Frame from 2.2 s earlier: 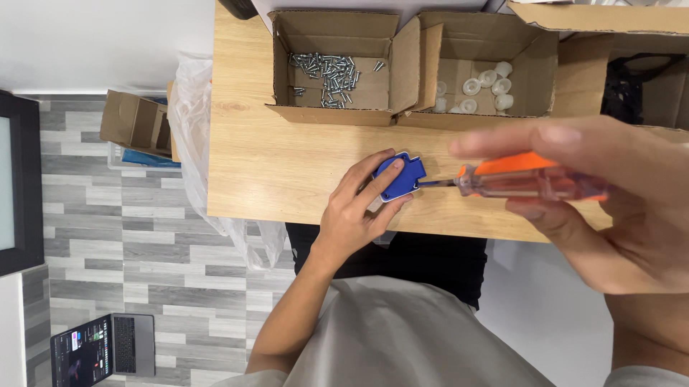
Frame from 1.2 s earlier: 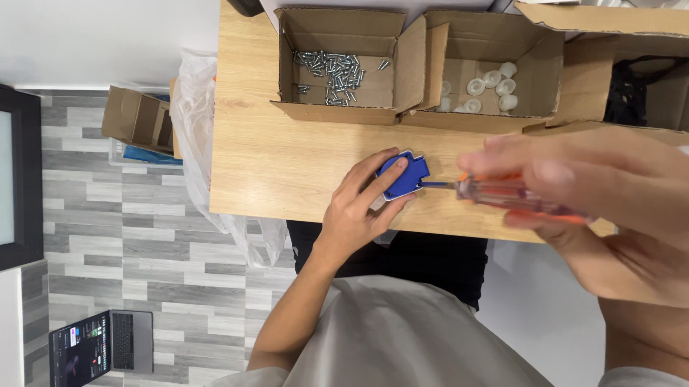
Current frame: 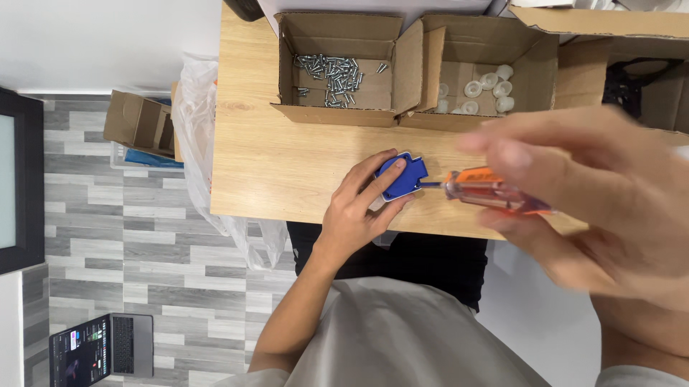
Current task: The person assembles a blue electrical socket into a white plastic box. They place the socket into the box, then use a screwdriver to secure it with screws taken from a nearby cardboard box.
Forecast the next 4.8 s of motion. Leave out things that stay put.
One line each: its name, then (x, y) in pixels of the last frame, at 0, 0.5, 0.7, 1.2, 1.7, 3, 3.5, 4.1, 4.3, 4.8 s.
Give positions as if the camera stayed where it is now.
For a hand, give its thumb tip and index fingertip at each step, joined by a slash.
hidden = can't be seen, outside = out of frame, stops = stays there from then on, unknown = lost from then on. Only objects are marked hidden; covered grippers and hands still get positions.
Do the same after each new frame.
orange-handled screwdriver: (476, 188) (486, 192) (479, 195) (475, 193) (480, 190) (482, 183) (565, 184) (550, 164) (512, 154) (508, 154)
left hand: (414, 197)/(402, 163) (413, 195)/(402, 163) (413, 196)/(402, 163) (415, 196)/(403, 162) (414, 196)/(402, 163) (413, 197)/(403, 164) (412, 196)/(401, 165) (366, 91)/(366, 82) (370, 72)/(378, 65) (358, 67)/(368, 63)
right hand: (489, 215)/(503, 155) (512, 224)/(520, 152) (486, 221)/(512, 162) (467, 221)/(488, 173) (457, 214)/(484, 166) (456, 181)/(498, 139) (552, 165)/(543, 172) (526, 210)/(529, 173) (523, 203)/(520, 173) (523, 202)/(518, 170)

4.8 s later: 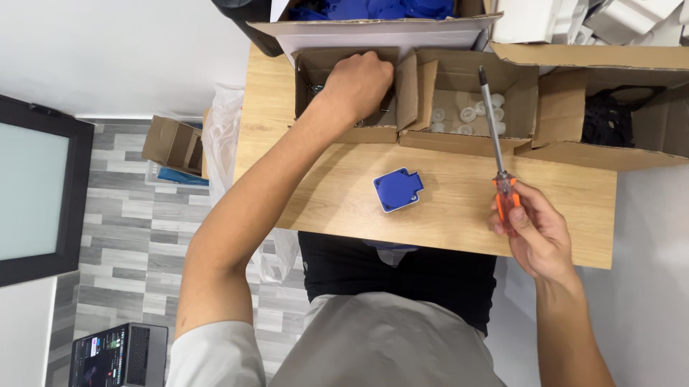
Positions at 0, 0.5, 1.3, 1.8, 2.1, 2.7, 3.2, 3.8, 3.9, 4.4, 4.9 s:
orange-handled screwdriver: (500, 167) (512, 162) (434, 252) (422, 251) (424, 251) (421, 250) (421, 252) (562, 252) (568, 244) (529, 202) (488, 203)
blue socket in white box: (397, 189) (397, 189) (397, 189) (397, 189) (397, 189) (397, 189) (397, 189) (397, 189) (399, 184) (412, 181) (411, 181)
small silver screw: hidden hidden (355, 185) (344, 200) (345, 203) (340, 198) (339, 201) (398, 241) (408, 229) (410, 198) (390, 199)
left hand: (364, 90)/(372, 86) (356, 101)/(363, 103) (350, 190)/(355, 180) (339, 201)/(346, 197) (341, 203)/(347, 199) (339, 199)/(343, 196) (340, 204)/(345, 201) (361, 216)/(378, 175) (376, 208)/(387, 170) (410, 202)/(402, 173) (411, 202)/(401, 174)
right hand: (515, 212)/(511, 182) (522, 210)/(519, 181) (458, 279)/(457, 249) (444, 277)/(441, 251) (445, 275)/(442, 251) (438, 273)/(439, 253) (435, 274)/(439, 258) (675, 276)/(644, 239) (669, 246)/(626, 230) (606, 224)/(587, 168) (508, 220)/(495, 178)

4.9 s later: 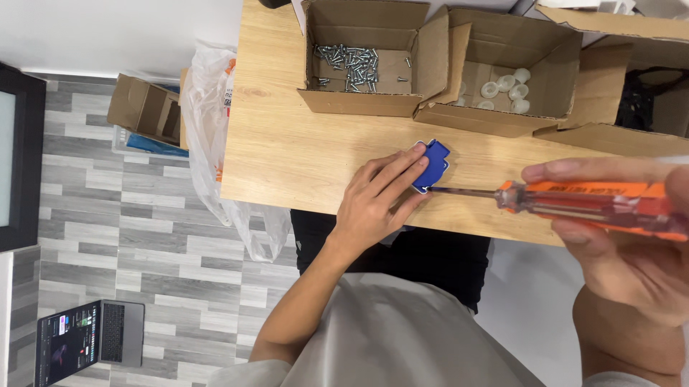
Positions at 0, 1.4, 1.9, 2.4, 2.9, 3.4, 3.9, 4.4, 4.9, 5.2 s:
orange-handled screwdriver: (544, 200) (507, 211) (508, 206) (511, 210) (511, 209) (513, 208) (509, 202) (509, 202) (504, 206) (505, 196)
right hand: (572, 221)/(551, 172) (563, 211)/(505, 192) (504, 231)/(513, 193) (512, 247)/(513, 178) (538, 249)/(521, 184) (521, 221)/(544, 185) (553, 210)/(510, 176) (532, 216)/(503, 183) (533, 212)/(498, 190) (479, 222)/(550, 173)

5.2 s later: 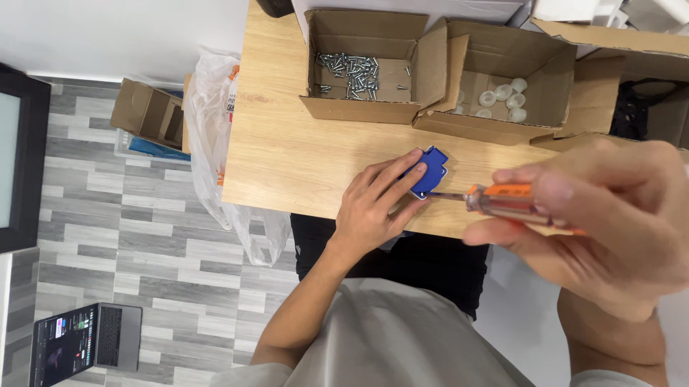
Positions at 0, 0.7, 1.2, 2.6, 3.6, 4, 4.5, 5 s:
orange-handled screwdriver: (497, 202) (501, 194) (500, 202) (499, 198) (488, 221) (499, 206) stops
right hand: (474, 227)/(540, 180) (509, 217)/(573, 141) (476, 221)/(566, 150) (521, 205)/(500, 186) (526, 220)/(495, 200) (511, 228)/(568, 180) (478, 225)/(552, 166) (466, 241)/(555, 163)

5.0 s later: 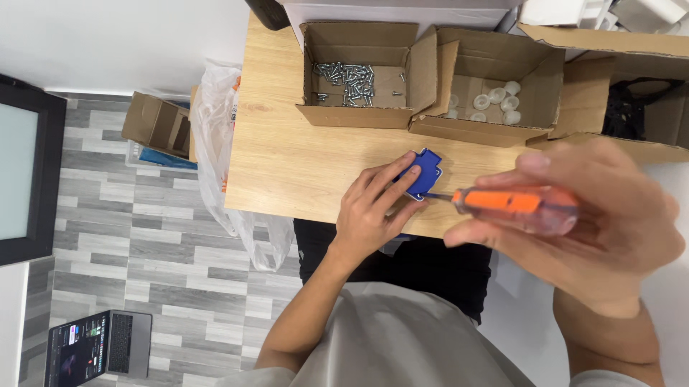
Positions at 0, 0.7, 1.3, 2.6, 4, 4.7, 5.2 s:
orange-handled screwdriver: (490, 204) (498, 212) (526, 218) (565, 184) (601, 173) (509, 261) (453, 259)
small silver screw: hidden hidden hidden hidden hidden (343, 181) (370, 206)
left hand: (428, 199)/(418, 168) (430, 198)/(420, 167) (432, 196)/(422, 168) (389, 113)/(385, 81) (381, 101)/(388, 99) (342, 179)/(342, 178) (362, 204)/(368, 205)
right hand: (456, 238)/(538, 160) (469, 233)/(482, 186) (500, 246)/(535, 195) (608, 203)/(594, 191) (623, 203)/(604, 188) (525, 290)/(499, 263) (473, 282)/(471, 257)

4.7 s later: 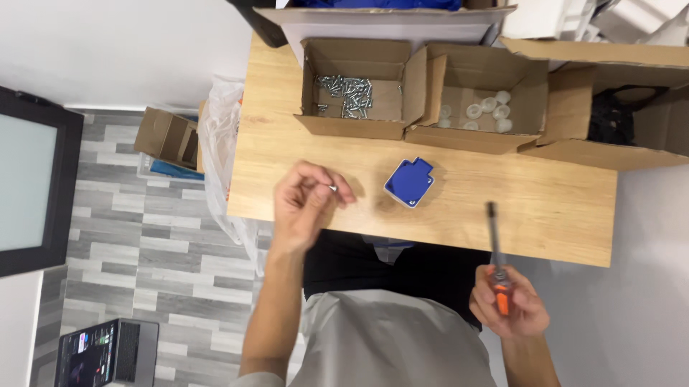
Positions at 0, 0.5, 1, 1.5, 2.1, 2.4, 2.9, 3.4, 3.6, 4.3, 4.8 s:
orange-handled screwdriver: (498, 267) (445, 265) (445, 261) (445, 260) (445, 262) (413, 257) (317, 209) (303, 148) (333, 149) (363, 152) (369, 148)
small silver screw: (333, 188) (361, 213) (363, 212) (361, 211) (359, 250) (364, 242) (376, 224) (384, 180) (388, 174) (390, 161) hidden
left hand: (331, 187)/(332, 185) (354, 210)/(360, 211) (359, 209)/(361, 209) (359, 210)/(358, 208) (356, 247)/(353, 213) (399, 282)/(416, 214) (341, 234)/(277, 170) (331, 167)/(203, 100) (361, 170)/(266, 105) (387, 181)/(347, 115) (406, 176)/(376, 130)
right hand: (514, 296)/(489, 269) (465, 288)/(463, 263) (463, 281)/(465, 259) (461, 279)/(469, 258) (481, 281)/(477, 255) (413, 286)/(411, 240) (431, 221)/(456, 159) (400, 203)/(415, 165) stops

